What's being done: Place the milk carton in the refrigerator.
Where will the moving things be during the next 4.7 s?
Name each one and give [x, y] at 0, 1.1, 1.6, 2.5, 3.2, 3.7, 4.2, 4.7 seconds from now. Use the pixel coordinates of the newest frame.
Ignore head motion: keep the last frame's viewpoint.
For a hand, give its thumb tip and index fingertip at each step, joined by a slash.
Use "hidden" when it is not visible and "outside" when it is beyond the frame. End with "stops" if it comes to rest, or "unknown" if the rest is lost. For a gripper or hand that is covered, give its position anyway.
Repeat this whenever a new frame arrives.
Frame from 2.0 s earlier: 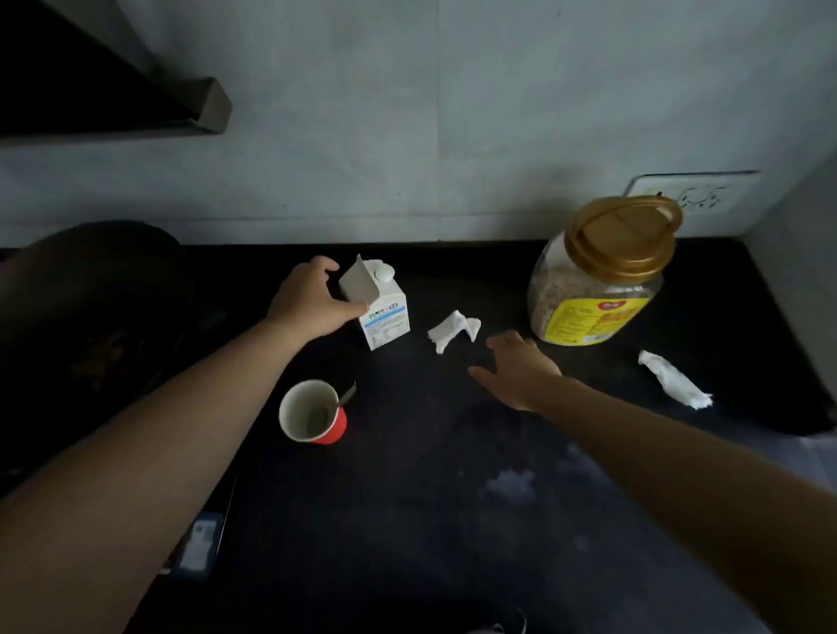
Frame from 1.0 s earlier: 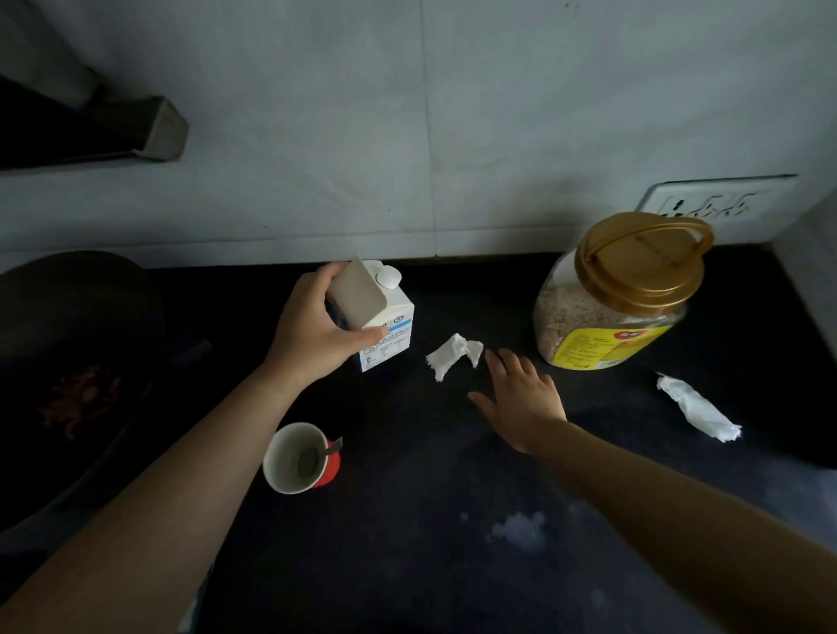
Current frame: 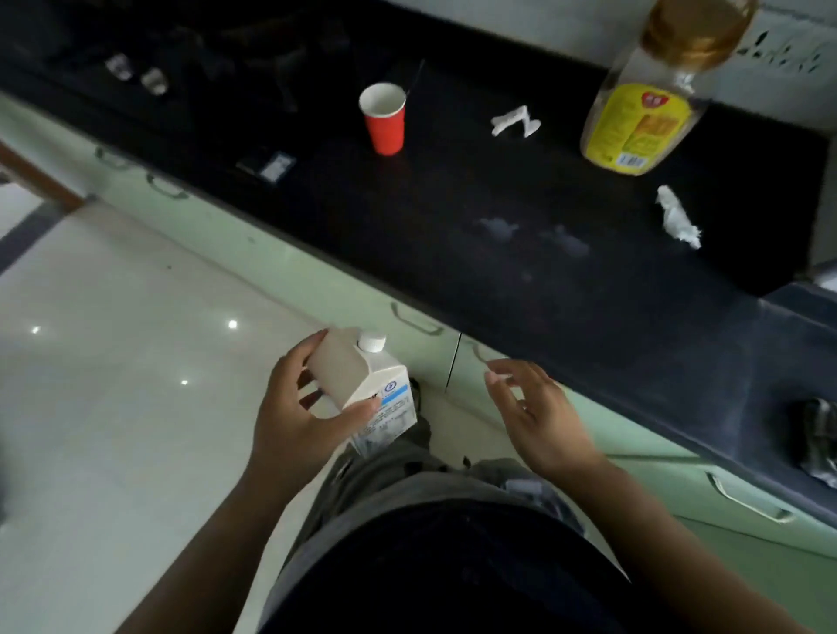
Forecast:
white and blue milk carton: [368, 390] outside outside hidden hidden hidden hidden hidden
left hand: [376, 407]/[335, 337] outside outside unknown
right hand: [489, 373]/[486, 363] outside outside unknown

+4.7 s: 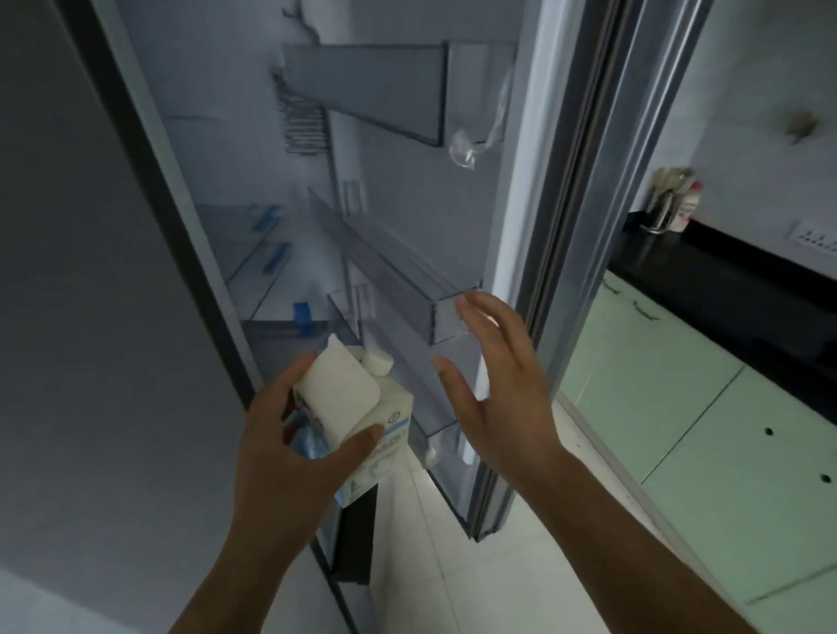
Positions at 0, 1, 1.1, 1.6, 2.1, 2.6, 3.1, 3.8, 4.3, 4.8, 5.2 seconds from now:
white and blue milk carton: [354, 418] [523, 325] [527, 319] [455, 294] [294, 239] [219, 193] [202, 193] [195, 194] stops
grey upper refrigerator door: [458, 235] [490, 190] [487, 190] [373, 206] [373, 206] [373, 206] [373, 206] [373, 206] [373, 206] [373, 206] [505, 160]
left hand: [375, 446]/[325, 361] [547, 326]/[510, 289] [552, 317]/[512, 285] [478, 287]/[436, 260] [321, 225]/[268, 191] [221, 219]/[181, 222] [208, 270]/[187, 287] [207, 270]/[184, 286] [263, 241]/[238, 249] [473, 195]/[460, 177] [493, 227]/[476, 196]
right hand: [438, 352]/[457, 297] [575, 241]/[570, 227] [573, 238]/[569, 223] [518, 253]/[503, 236] [319, 237]/[293, 208] [232, 184]/[207, 144] [201, 192]/[198, 153] [204, 207]/[201, 159] [306, 185]/[301, 167] [522, 184]/[518, 171] [571, 212]/[567, 195]

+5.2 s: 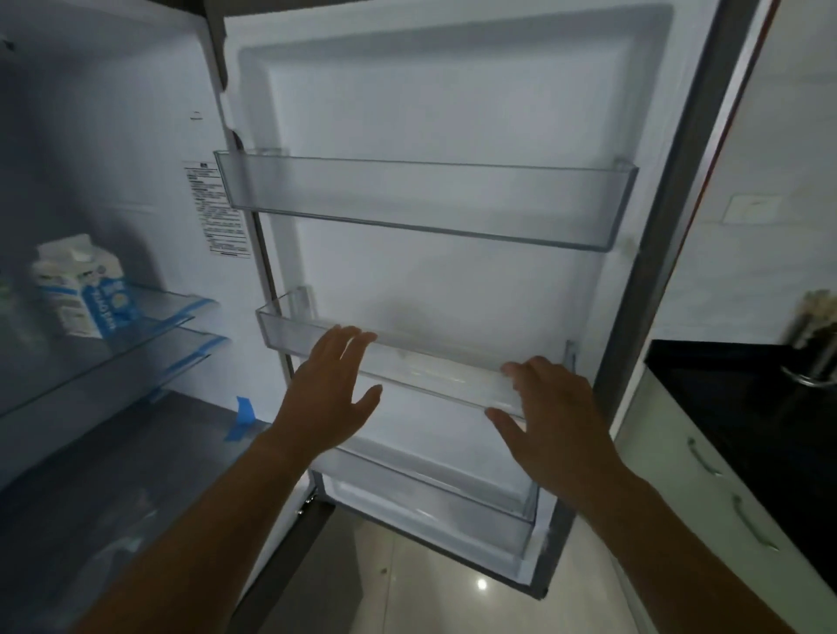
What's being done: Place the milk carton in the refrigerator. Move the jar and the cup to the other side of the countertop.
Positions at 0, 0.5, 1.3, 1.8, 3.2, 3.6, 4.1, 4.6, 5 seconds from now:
grey upper refrigerator door: [451, 288] [426, 314] [385, 353] [311, 357] [87, 323] outside outside outside hidden
left hand: [380, 390]/[369, 341] [384, 459]/[386, 399] outside/[249, 548] outside/[108, 577] outside outside outside unknown
right hand: [484, 404]/[498, 368] [444, 487]/[459, 437] outside/[366, 612] outside/[372, 522] outside outside outside unknown

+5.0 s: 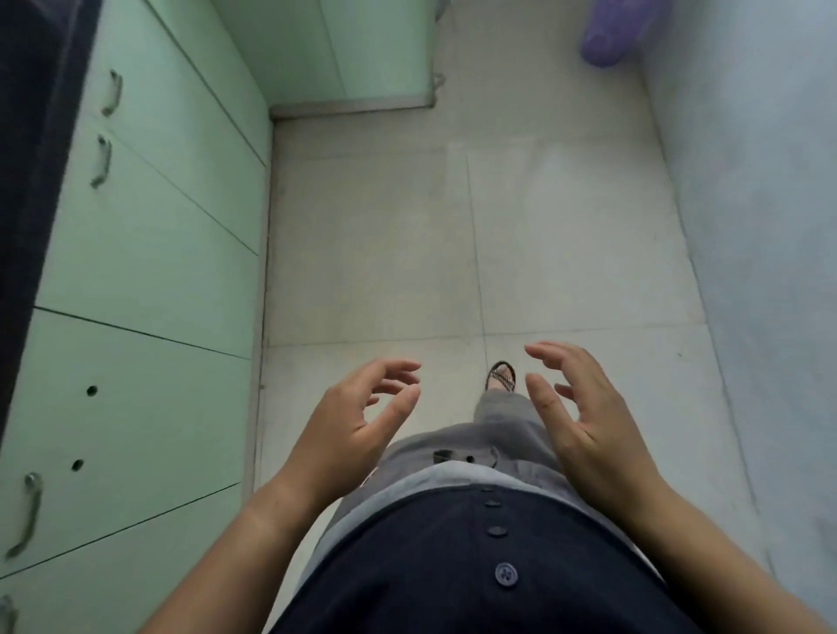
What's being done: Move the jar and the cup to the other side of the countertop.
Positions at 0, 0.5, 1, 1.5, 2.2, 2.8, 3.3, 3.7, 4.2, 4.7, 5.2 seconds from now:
left hand: [415, 390]/[425, 369] [358, 102]/[366, 108] [183, 3]/[196, 15] outside outside outside outside outside outside outside outside
right hand: [536, 375]/[521, 347] [440, 59]/[427, 80] outside outside outside outside outside outside outside outside outside

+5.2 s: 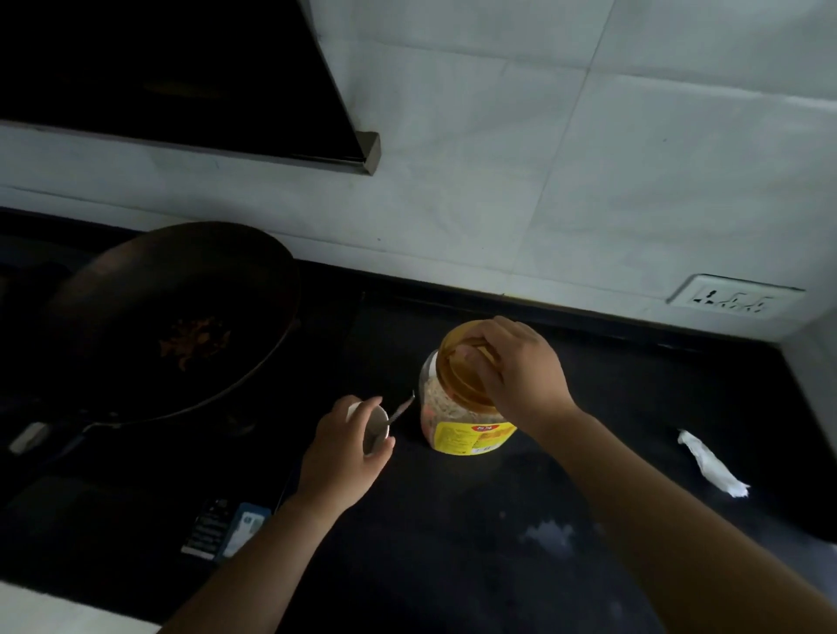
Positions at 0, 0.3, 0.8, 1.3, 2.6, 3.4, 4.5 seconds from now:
clear jar with gold lid and yellow label: [468, 392] [476, 400] outside outside outside outside outside
red paper cup: [373, 427] [360, 476] outside outside outside outside outside
metal spoon: [399, 412] [375, 436] outside outside hidden outside outside
left hand: [393, 436]/[379, 395] [377, 476]/[359, 427] outside outside outside outside outside
right hand: [467, 346]/[460, 344] [480, 371]/[473, 367] outside unknown

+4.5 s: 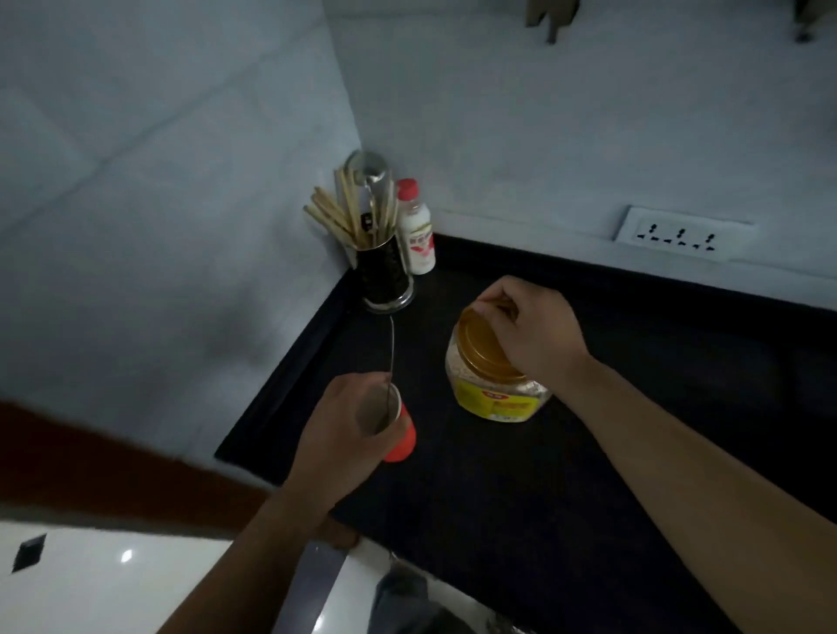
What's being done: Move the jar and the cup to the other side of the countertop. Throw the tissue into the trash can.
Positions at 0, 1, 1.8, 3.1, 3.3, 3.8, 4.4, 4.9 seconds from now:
clear jar with gold lid and yellow label: [497, 366] [452, 244] [464, 241] stops
red paper cup: [387, 422] [371, 313] [423, 308] [416, 301] stops
metal spoon: [391, 366] [375, 272] [445, 281] [415, 264] [405, 227] [375, 215] hidden hidden
left hand: [406, 423]/[392, 375] [378, 305]/[376, 275] [433, 314]/[434, 284] [376, 351]/[375, 321] [376, 354]/[375, 324] [375, 352]/[375, 322] [378, 352]/[377, 323] [435, 504]/[448, 499]
right hand: [479, 300]/[475, 301] [446, 195]/[449, 177] [470, 359]/[500, 329] [420, 253]/[422, 257] [413, 215]/[419, 224] [375, 208]/[380, 218] [407, 283]/[419, 274] [525, 575]/[520, 560]

